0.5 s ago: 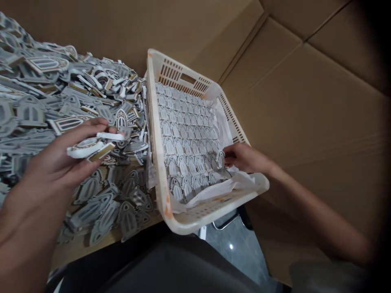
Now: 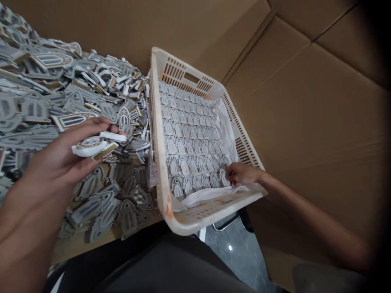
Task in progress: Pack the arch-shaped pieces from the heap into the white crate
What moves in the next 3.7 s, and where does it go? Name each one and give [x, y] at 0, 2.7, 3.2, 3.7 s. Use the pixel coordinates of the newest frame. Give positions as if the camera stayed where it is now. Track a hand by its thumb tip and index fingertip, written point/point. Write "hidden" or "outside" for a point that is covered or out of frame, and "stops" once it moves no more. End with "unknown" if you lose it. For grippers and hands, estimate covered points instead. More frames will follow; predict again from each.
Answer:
right hand: [229, 181]/[233, 184] [237, 169]/[231, 172] [229, 175]/[233, 178] [229, 176]/[237, 182]

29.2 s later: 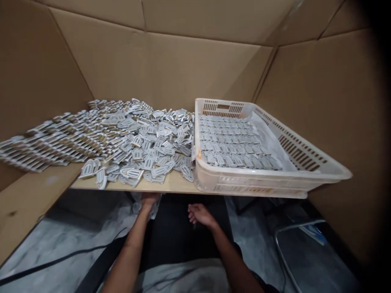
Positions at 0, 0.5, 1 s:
thin translucent plastic sheet: hidden [177, 205] [191, 222]
right hand: [186, 204]/[188, 212] [187, 204]/[188, 214] [207, 198]/[193, 206]

